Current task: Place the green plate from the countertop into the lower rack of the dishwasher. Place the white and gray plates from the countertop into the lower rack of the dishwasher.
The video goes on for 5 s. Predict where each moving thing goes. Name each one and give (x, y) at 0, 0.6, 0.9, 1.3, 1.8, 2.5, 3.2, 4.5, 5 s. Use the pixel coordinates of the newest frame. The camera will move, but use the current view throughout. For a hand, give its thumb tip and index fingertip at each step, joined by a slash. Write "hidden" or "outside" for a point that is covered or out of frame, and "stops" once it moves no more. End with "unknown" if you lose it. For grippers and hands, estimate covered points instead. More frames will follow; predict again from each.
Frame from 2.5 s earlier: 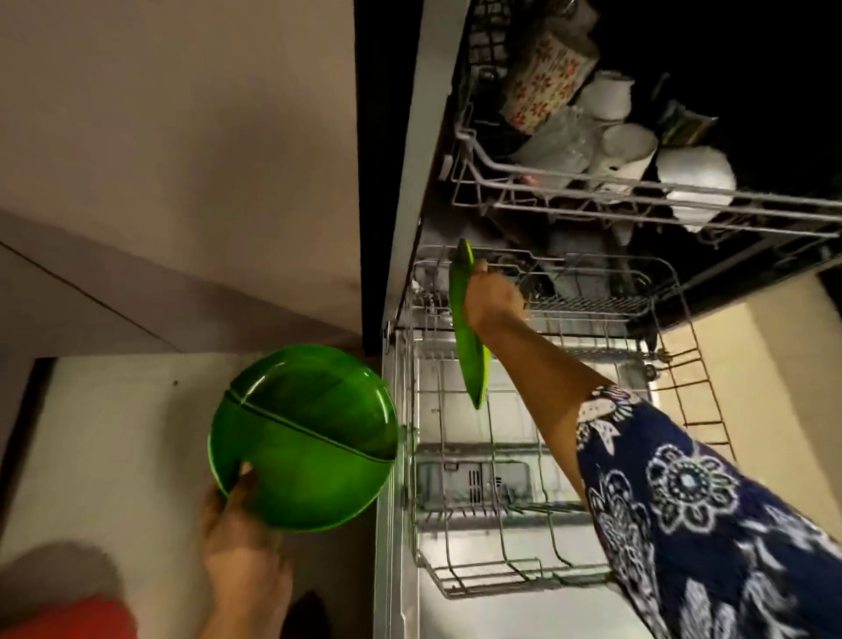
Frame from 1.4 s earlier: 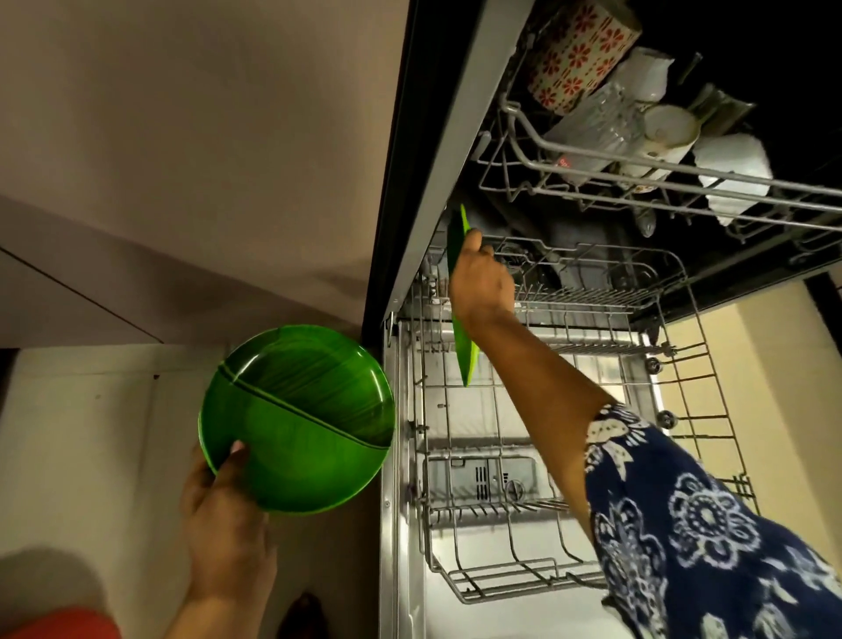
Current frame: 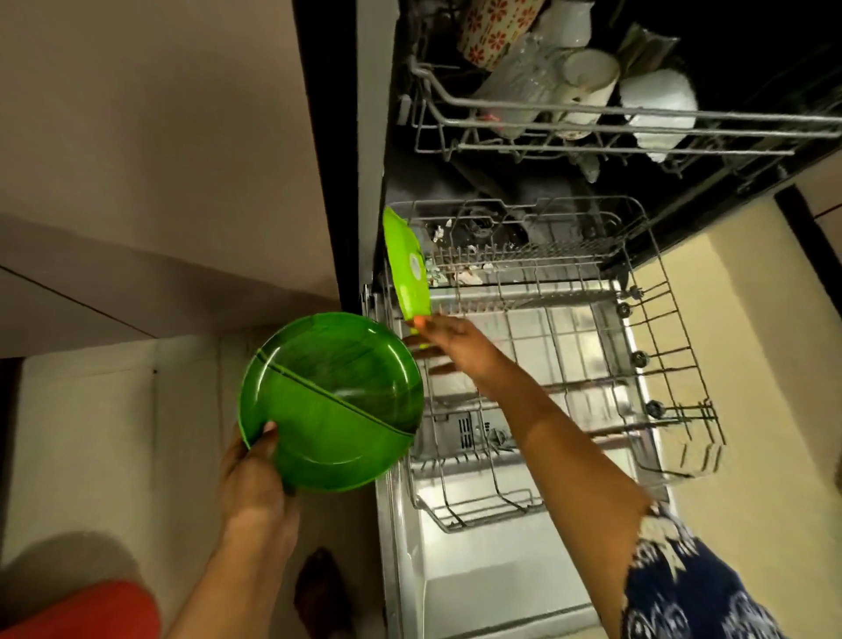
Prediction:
round green plate: (331, 402) (525, 435) (496, 453) (475, 426) (445, 425) (433, 425) (441, 442) hidden hidden
left hand: (276, 423)/(275, 402) (395, 474)/(386, 452) (403, 481)/(409, 464) (405, 490)/(415, 478) (388, 461)/(408, 452) (379, 443)/(400, 429) (419, 440)/(409, 419) unknown
right hand: (411, 323)/(406, 327) (566, 446)/(565, 415) (520, 470)/(529, 436) (496, 453)/(504, 415) (436, 472)/(464, 405) (435, 476)/(451, 420) (488, 513)/(483, 488) unknown

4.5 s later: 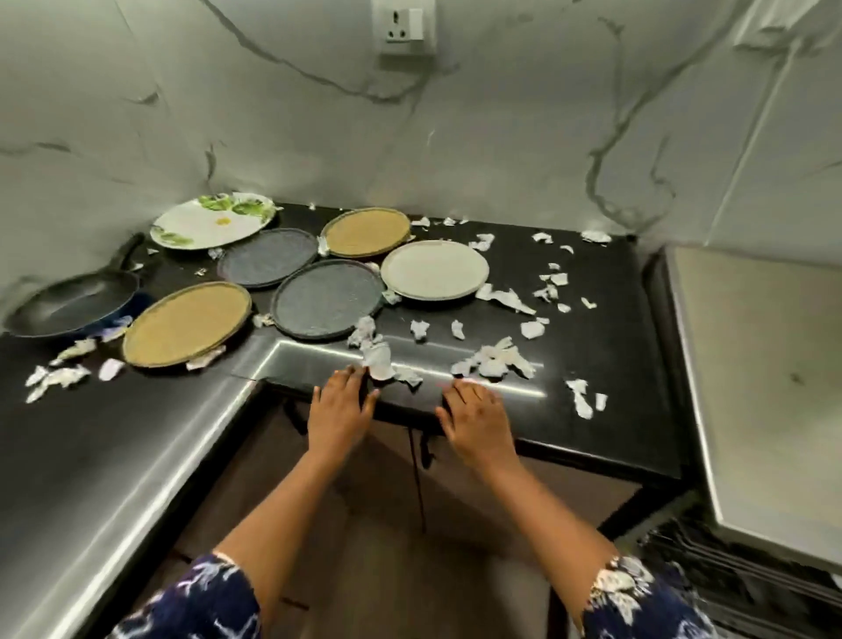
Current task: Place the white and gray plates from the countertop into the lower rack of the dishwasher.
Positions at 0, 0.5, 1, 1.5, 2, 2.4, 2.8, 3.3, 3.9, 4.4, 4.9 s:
plain white plate: (434, 269) (434, 269) (434, 269) (434, 273) (435, 273) (434, 275) (434, 279) (428, 225) (471, 399) outside outside
gray speckled plate: (328, 299) (328, 299) (328, 299) (328, 293) (318, 256) (333, 221) (320, 267) (328, 229) (335, 443) outside outside
left hand: (373, 392)/(359, 370) (308, 323)/(301, 309) (318, 300)/(277, 283) (318, 293)/(275, 266) (294, 237)/(276, 226) (311, 262)/(320, 233) (332, 303)/(347, 278) (307, 276)/(320, 239) (306, 477)/(316, 425) outside outside
right hand: (440, 413)/(450, 410) (432, 316)/(438, 320) (415, 276)/(427, 237) (416, 271)/(425, 238) (416, 263)/(417, 232) (419, 275)/(415, 242) (418, 265)/(415, 242) (416, 196)/(422, 193) (530, 450)/(516, 397) outside outside

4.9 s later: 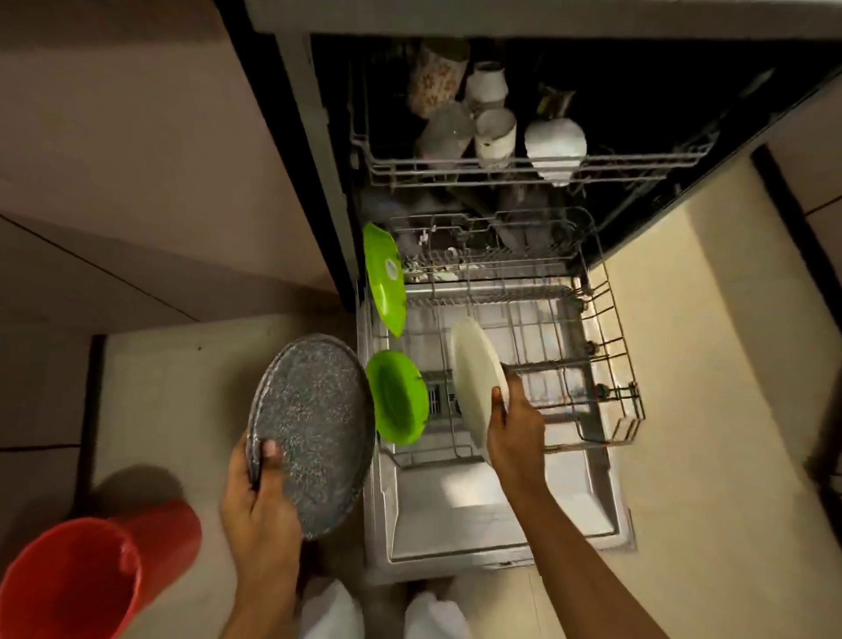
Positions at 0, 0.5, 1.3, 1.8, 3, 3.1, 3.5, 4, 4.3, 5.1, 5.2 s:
round green plate: (397, 397) (397, 397) (397, 397) (386, 386) (393, 396) (393, 396) (393, 396) (393, 396) (393, 396) (387, 382) (380, 382)
plain white plate: (478, 383) (450, 368) (442, 366) (428, 376) (394, 339) (399, 341) (431, 376) (432, 382) stops
gray speckled plate: (312, 433) (308, 427) (295, 423) (258, 433) (238, 427) (238, 427) (252, 431) (272, 443) (261, 443) (226, 452) (225, 453)
left hand: (271, 442)/(278, 426) (266, 430)/(275, 418) (256, 429)/(259, 408) (218, 434)/(226, 423) (197, 425)/(205, 422) (198, 424)/(205, 421) (211, 429)/(220, 420) (232, 441)/(239, 432) (222, 441)/(227, 429) (184, 451)/(189, 440) (183, 452)/(186, 439)
right hand: (497, 386)/(501, 366) (459, 399)/(465, 364) (448, 402)/(455, 370) (373, 429)/(388, 393) (392, 383)/(411, 353) (400, 371)/(414, 338) (439, 419)/(450, 386) (433, 429)/(449, 404) (427, 434)/(463, 413) (379, 412)/(394, 378) (381, 407)/(392, 384)

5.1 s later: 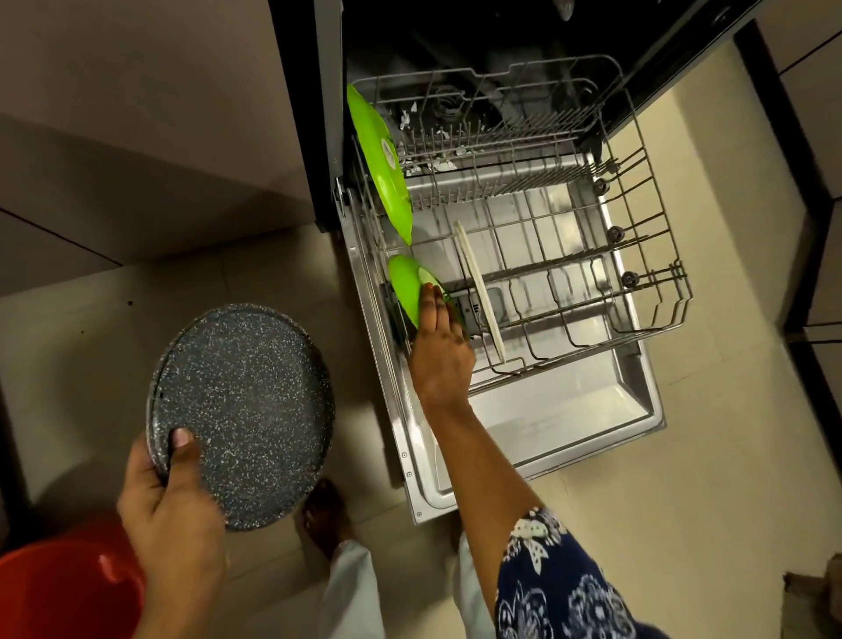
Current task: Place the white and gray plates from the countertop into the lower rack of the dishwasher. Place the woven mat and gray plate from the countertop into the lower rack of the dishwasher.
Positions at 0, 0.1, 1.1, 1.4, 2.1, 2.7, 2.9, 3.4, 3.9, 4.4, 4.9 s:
round green plate: (418, 294) (417, 292) (435, 296) (434, 298) (443, 313) stops
plain white plate: (480, 292) (480, 292) (480, 292) (480, 292) (490, 291) (499, 289) (507, 288) (517, 284) (528, 284) (740, 360) hidden
gray speckled plate: (241, 415) (239, 417) (238, 404) (246, 397) (595, 249) (572, 272) (541, 268) (540, 282) (543, 291) (539, 283) (539, 283)
left hand: (174, 427)/(181, 409) (173, 429)/(175, 408) (171, 410)/(180, 405) (178, 407)/(191, 404) (409, 322)/(411, 305) (493, 338)/(473, 309) (500, 334)/(469, 289) (497, 334)/(468, 277) (512, 342)/(471, 290) unknown
right hand: (423, 330)/(434, 285) (435, 320)/(437, 291) (432, 333)/(440, 279) (412, 342)/(437, 303) (657, 264)/(665, 246) (599, 279)/(598, 264) (562, 293)/(564, 267) (566, 270)/(569, 245) (568, 296)/(588, 261) outside unknown

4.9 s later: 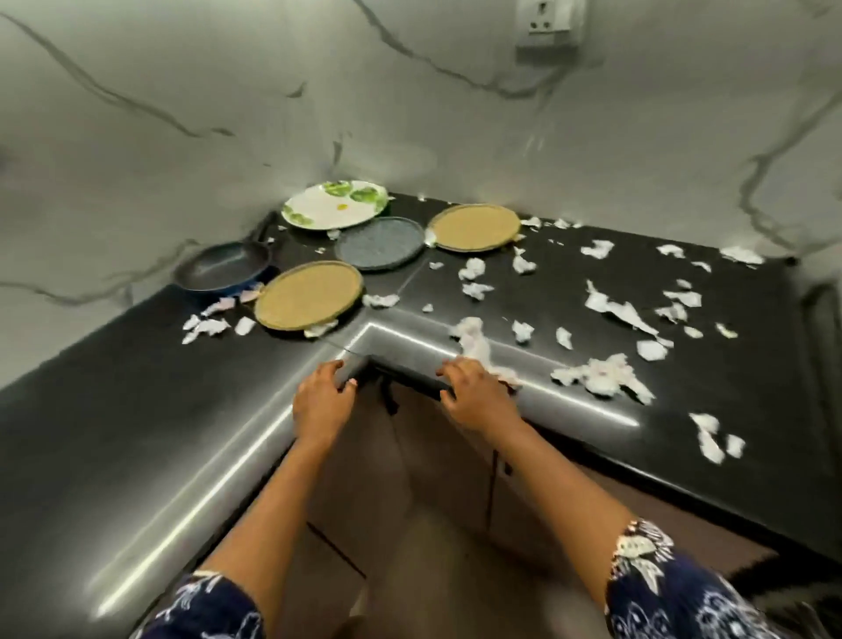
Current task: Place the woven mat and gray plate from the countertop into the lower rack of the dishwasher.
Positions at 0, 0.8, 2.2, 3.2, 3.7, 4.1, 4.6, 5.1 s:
gray speckled plate: (380, 242) (380, 242) (372, 248) (432, 296) outside outside outside outside
tan woven-look plate: (309, 295) (309, 295) (272, 251) (316, 347) outside outside outside outside
left hand: (351, 380)/(338, 365) (263, 316)/(244, 311) (243, 256)/(229, 248) (259, 355)/(258, 335) outside outside outside outside
right hand: (441, 390)/(438, 367) (351, 276)/(357, 268) (372, 236)/(403, 208) (470, 268)/(470, 252) outside outside outside outside

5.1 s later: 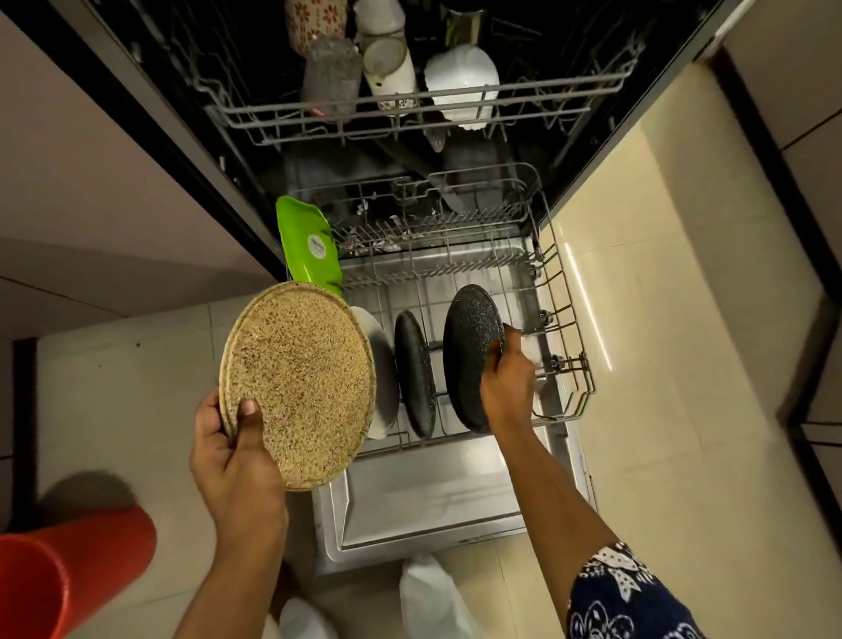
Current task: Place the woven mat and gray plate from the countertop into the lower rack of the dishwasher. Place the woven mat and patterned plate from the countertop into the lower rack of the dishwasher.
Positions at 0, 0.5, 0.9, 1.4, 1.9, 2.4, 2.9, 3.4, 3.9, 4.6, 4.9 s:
gray speckled plate: (414, 374) (414, 374) (414, 374) (414, 374) (414, 373) (405, 363) (404, 359) (405, 357) (416, 355) hidden hidden
gray speckled plate: (472, 356) (454, 368) (459, 369) (481, 382) (481, 382) (481, 382) (481, 382) (481, 382) (481, 382) hidden hidden
tan woven-look plate: (299, 385) (308, 395) (327, 403) (360, 399) (546, 339) (563, 349) (533, 354) (505, 359) (519, 356) hidden hidden
left hand: (245, 402)/(244, 382) (255, 411)/(245, 387) (272, 420)/(268, 396) (289, 409)/(289, 387) (438, 372)/(417, 346) (438, 392)/(425, 350) (436, 394)/(423, 353) (437, 394)/(424, 353) (456, 386)/(431, 354) outside unknown
right hand: (498, 349)/(502, 332) (472, 359)/(472, 345) (487, 352)/(487, 339) (479, 340)/(488, 319) (609, 324)/(602, 322) (595, 337)/(590, 333) (558, 339)/(556, 331) (520, 341)/(525, 330) (528, 338)/(541, 312) outside unknown

